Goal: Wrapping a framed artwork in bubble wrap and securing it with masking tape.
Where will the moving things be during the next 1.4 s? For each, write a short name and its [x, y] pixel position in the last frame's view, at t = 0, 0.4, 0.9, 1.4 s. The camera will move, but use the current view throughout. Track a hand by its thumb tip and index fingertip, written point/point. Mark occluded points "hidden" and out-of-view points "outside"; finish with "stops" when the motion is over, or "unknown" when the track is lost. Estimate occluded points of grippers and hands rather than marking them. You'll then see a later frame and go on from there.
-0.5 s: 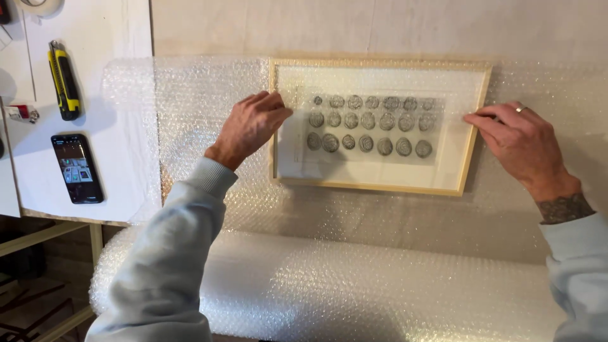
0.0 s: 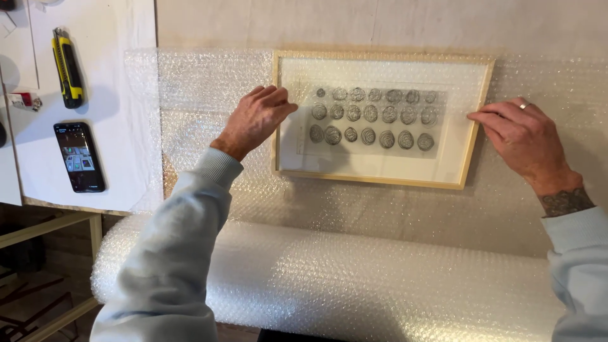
left hand: [287, 112]/[293, 107] [300, 187]/[303, 177] [312, 231]/[312, 211] [281, 206]/[283, 184]
right hand: [483, 126]/[474, 117] [454, 195]/[445, 185] [430, 240]/[417, 221] [458, 218]/[458, 208]

